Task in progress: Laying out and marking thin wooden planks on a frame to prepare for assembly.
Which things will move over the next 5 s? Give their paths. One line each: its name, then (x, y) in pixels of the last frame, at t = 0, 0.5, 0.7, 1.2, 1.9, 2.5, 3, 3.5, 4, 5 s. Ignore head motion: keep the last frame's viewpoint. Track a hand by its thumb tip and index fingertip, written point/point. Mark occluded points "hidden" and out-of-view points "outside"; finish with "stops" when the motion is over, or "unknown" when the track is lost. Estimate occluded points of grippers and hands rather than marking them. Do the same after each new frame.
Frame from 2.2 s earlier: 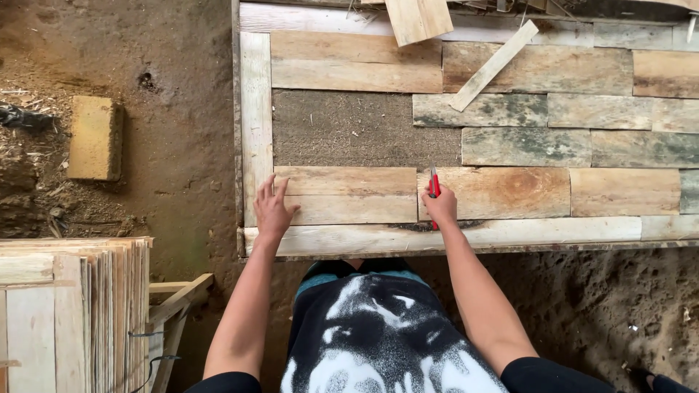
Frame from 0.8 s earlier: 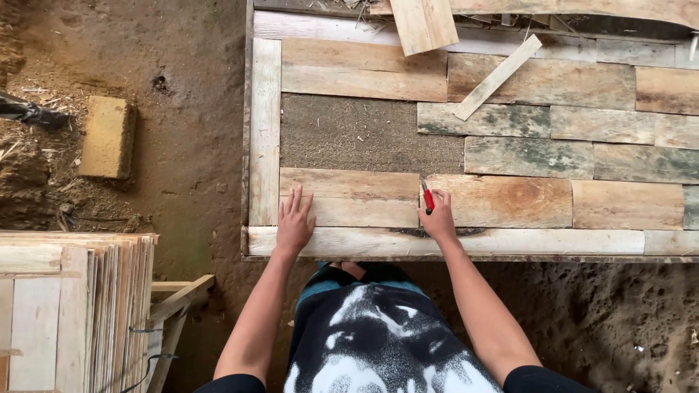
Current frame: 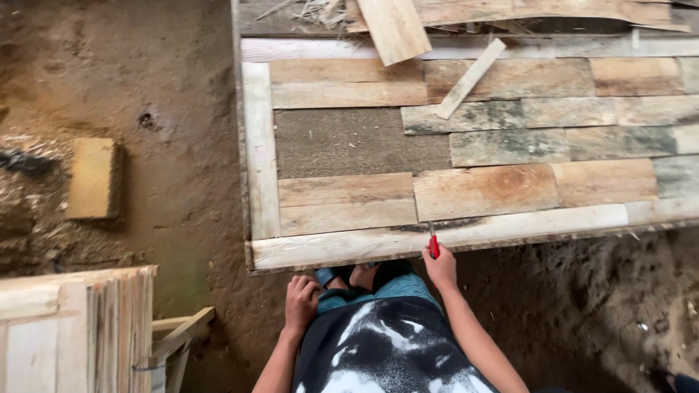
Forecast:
red utility knife: (434, 246) (444, 241) (455, 231) (487, 140) (475, 95) (485, 44) (434, 58) (437, 67) (465, 167) (454, 177)
short narrow pale wood strip: (471, 79) (471, 79) (471, 79) (471, 79) (465, 81) (450, 32) outside stops
tan wooden veneer plank: (393, 26) (393, 26) (393, 26) (393, 26) (393, 26) (393, 26) (393, 26) outside (461, 68) (382, 154)
left hand: (312, 286)/(318, 291) (305, 305)/(312, 306) (318, 289)/(323, 290) (353, 281)/(351, 280) (374, 273)/(374, 275) (373, 256)/(379, 265) unknown
right hand: (425, 249)/(425, 250) (434, 242)/(432, 241) (443, 233)/(440, 234) (474, 141)/(472, 139) (464, 95)/(466, 98) (479, 35)/(481, 44) (422, 45)/(429, 51) (424, 57)/(433, 60) (449, 167)/(453, 164) (437, 179)/(442, 185)

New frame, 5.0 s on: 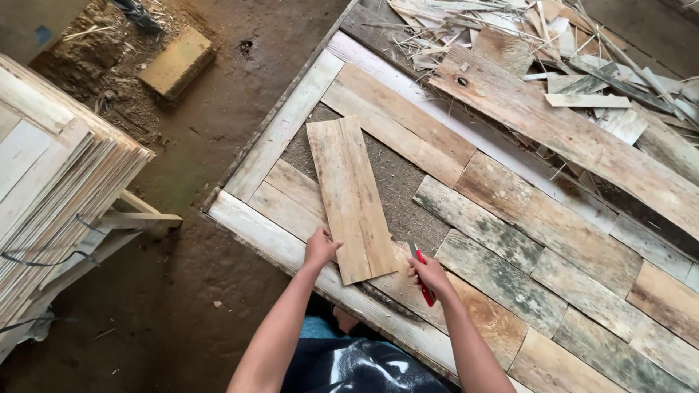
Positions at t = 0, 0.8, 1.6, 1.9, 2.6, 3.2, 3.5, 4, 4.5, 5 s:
red utility knife: (422, 269) (344, 127) (337, 128) (341, 147) (346, 162) (347, 171) (350, 183) (354, 189) (357, 199) (360, 213)
tan wooden veneer plank: (351, 200) (345, 193) stops
left hand: (342, 242)/(328, 235) (336, 156)/(334, 133) (333, 158)/(337, 133) (335, 160)/(336, 134) (337, 159)/(344, 138) (341, 166)/(349, 147) (341, 166)/(349, 146) (344, 175)/(351, 155) (352, 188)/(357, 167) (352, 188)/(356, 168)
right hand: (405, 259)/(408, 267) (339, 138)/(348, 141) (331, 144)/(339, 143) (337, 160)/(345, 161) (344, 177)/(350, 178) (344, 186)/(351, 186) (347, 196)/(353, 197) (348, 203)/(356, 202) (354, 215)/(360, 214) (358, 229)/(362, 229)

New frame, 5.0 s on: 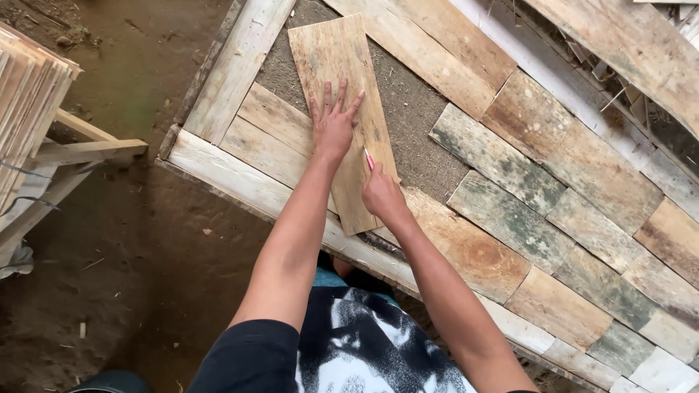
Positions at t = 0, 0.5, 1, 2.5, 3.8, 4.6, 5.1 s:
red utility knife: (370, 162) (373, 170) (375, 183) (390, 227) (435, 191) (473, 192) (428, 220)
tan wooden veneer plank: (342, 126) (343, 124) (343, 116) (352, 126) (339, 130) (339, 129) (351, 106)
long narrow tan wood strip: hidden hidden hidden hidden (399, 103) outside outside
left hand: (356, 122)/(362, 94) (359, 127)/(364, 97) (366, 140)/(370, 113) (373, 165)/(377, 135) (354, 165)/(361, 141) (319, 167)/(364, 151) (360, 149)/(359, 151)
right hand: (369, 184)/(372, 180) (375, 191)/(376, 189) (375, 203)/(378, 200) (392, 246)/(393, 239) (410, 196)/(421, 192) (454, 184)/(454, 188) (420, 212)/(415, 213)

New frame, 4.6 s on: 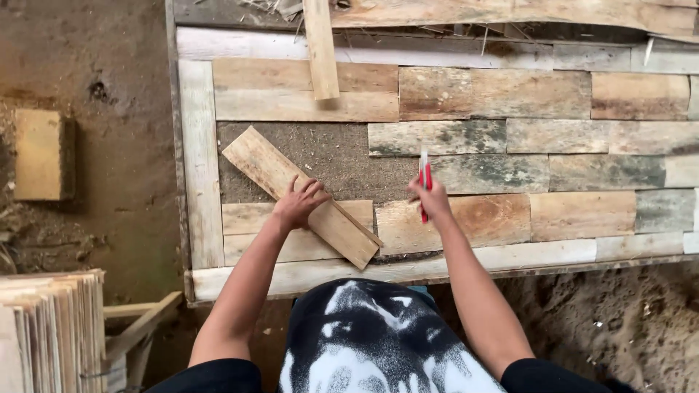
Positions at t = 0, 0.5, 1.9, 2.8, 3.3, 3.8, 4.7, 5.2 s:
red utility knife: (425, 179) (409, 220) (433, 193) (441, 207) (524, 230) (530, 231) (453, 166) (452, 167)
tan wooden veneer plank: (303, 198) (298, 178) (327, 177) stops
left hand: (305, 235)/(329, 201) (323, 204)/(323, 205) (308, 194)/(313, 160) (339, 208)/(342, 183) (377, 239)/(375, 223) (384, 237)/(379, 218) (345, 269)/(344, 259) (342, 268)/(341, 258)
right hand: (407, 183)/(410, 185) (398, 219)/(397, 221) (417, 204)/(422, 202) (428, 216)/(434, 220) (506, 235)/(517, 237) (511, 240)/(528, 237) (450, 179)/(459, 170) (450, 181)/(456, 171)

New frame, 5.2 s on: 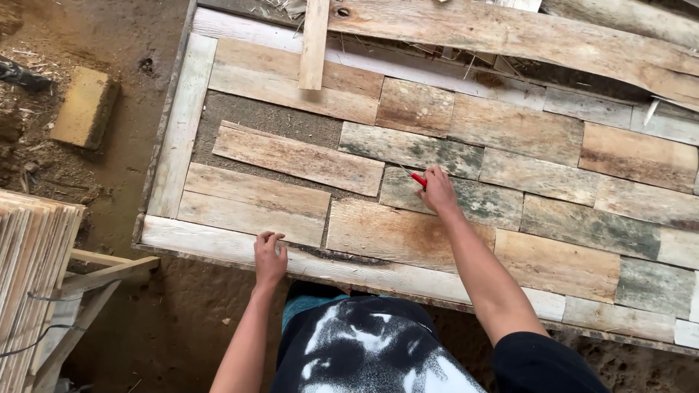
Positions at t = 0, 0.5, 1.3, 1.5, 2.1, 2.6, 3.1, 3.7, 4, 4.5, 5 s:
red utility knife: (419, 180) (418, 197) (421, 196) (419, 198) (381, 233) (429, 256) (410, 253) (356, 229) (330, 216) (357, 208) (384, 189)
left hand: (282, 247)/(284, 238) (310, 231)/(313, 221) (322, 230)/(328, 222) (323, 229)/(330, 221) (321, 222)/(322, 209) (328, 223)/(333, 214) (325, 219)/(328, 211) (264, 221)/(274, 179) (261, 220)/(272, 180) (265, 200)/(268, 167) (264, 174)/(276, 141)
right hand: (415, 193)/(423, 185) (410, 217)/(421, 200) (412, 211)/(424, 201) (409, 211)/(421, 202) (369, 244)/(383, 238) (416, 261)/(429, 264) (395, 261)/(410, 264) (336, 235)/(344, 238) (316, 224)/(323, 226) (341, 210)/(346, 213) (370, 195)/(377, 190)

